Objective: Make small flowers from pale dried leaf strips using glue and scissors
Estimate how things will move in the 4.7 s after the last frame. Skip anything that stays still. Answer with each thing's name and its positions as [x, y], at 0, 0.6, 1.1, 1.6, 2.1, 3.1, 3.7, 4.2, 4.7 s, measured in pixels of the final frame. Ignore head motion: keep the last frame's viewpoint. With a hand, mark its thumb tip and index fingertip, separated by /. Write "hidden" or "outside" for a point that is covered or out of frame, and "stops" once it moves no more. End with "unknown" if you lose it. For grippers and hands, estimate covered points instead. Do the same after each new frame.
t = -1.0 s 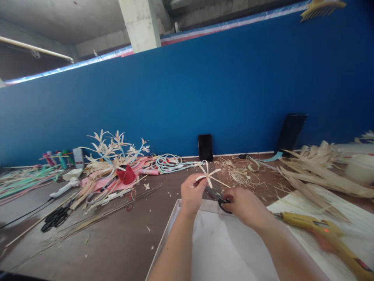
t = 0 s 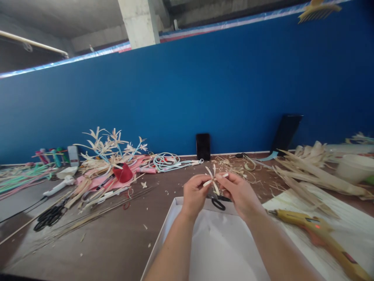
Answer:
pale dried-leaf flower: [213, 179] [214, 179] [216, 181] [216, 181] [216, 180] [214, 180] [208, 175] [213, 171] [215, 169]
right hand: [220, 176]/[216, 177] [219, 177]/[217, 173] [221, 176]/[221, 182] [221, 177]/[222, 183] [221, 174]/[221, 180] [220, 175]/[219, 179] [219, 181]/[215, 174] [216, 178]/[214, 179] [216, 177]/[213, 177]

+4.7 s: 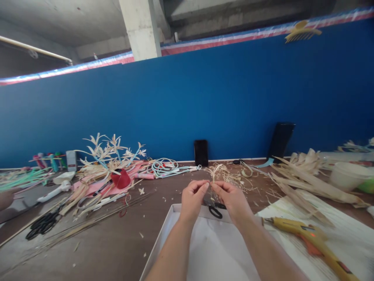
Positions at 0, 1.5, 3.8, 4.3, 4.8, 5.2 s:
pale dried-leaf flower: [212, 176] [201, 178] hidden [139, 189] stops
right hand: [213, 183]/[210, 184] [208, 189]/[206, 189] [212, 189]/[209, 186] stops

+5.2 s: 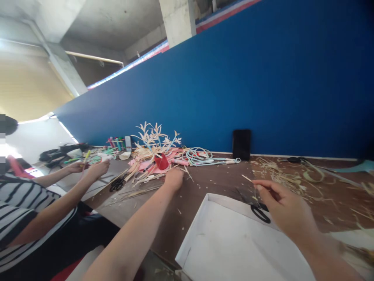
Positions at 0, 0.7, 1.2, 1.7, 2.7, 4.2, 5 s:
small black-handled scissors: [259, 210] [259, 210] [259, 210] [259, 210] [259, 210] [258, 209] [275, 173]
thin wooden stick: [248, 179] [248, 179] [246, 179] [246, 179] [246, 179] [260, 185] [267, 189]
tiny pale leaf piece: hidden hidden hidden hidden [203, 145] [236, 167] hidden
left hand: [181, 175]/[181, 177] [176, 170]/[176, 166] [171, 166]/[172, 165] [175, 162]/[173, 157] [204, 147]/[200, 143] [235, 172]/[235, 168] [229, 170]/[230, 166]
right hand: [259, 187]/[255, 183] [259, 187]/[255, 183] [258, 188]/[254, 184] [257, 189]/[253, 184] [257, 188]/[253, 184] [262, 207]/[271, 215] [285, 179]/[279, 174]

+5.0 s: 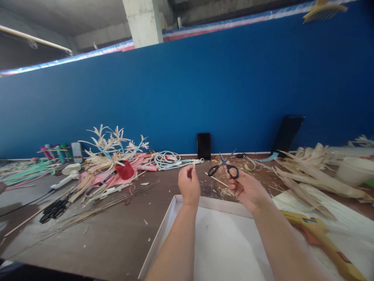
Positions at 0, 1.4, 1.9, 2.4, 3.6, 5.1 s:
small black-handled scissors: [224, 167] [231, 169] [231, 172] [226, 175] [210, 183] [200, 199]
thin wooden stick: [220, 181] [220, 179] [219, 178] [215, 178] [230, 186] [230, 186]
left hand: [193, 170]/[194, 166] [206, 181]/[208, 183] [162, 147]/[164, 153] [149, 172]/[149, 177] [148, 173]/[152, 170] [168, 153]/[172, 149]
right hand: [230, 171]/[227, 168] [225, 174]/[220, 168] [227, 174]/[222, 170] [222, 177]/[218, 173] [210, 189]/[211, 195] [203, 194]/[202, 200]

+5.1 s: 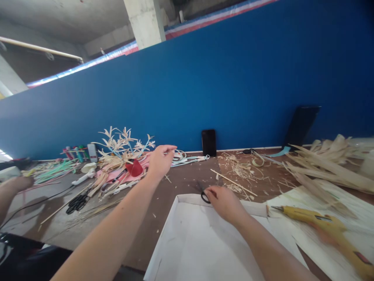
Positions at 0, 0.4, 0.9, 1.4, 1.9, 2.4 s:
small black-handled scissors: [205, 194] [205, 195] [205, 194] [208, 192] [213, 187] [213, 187]
left hand: [172, 150]/[175, 147] [200, 174]/[201, 169] [192, 167]/[193, 164] [202, 169]/[203, 165] stops
right hand: [208, 190]/[207, 196] [208, 190]/[208, 193] [209, 191]/[208, 194] [213, 186]/[210, 183] [221, 167]/[218, 171] [260, 163]/[260, 164]

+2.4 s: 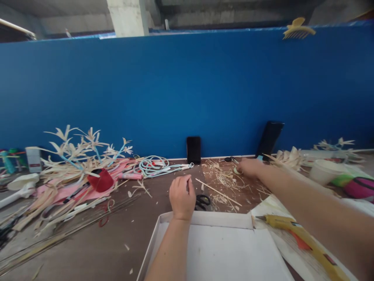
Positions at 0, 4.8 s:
yellow hot glue gun: [294, 229] [312, 209]
wide pale dried leaf strip: [236, 169] [204, 182]
left hand: [190, 181]/[192, 176] [200, 187]/[201, 180]
right hand: [243, 172]/[242, 172] [317, 221]/[331, 228]

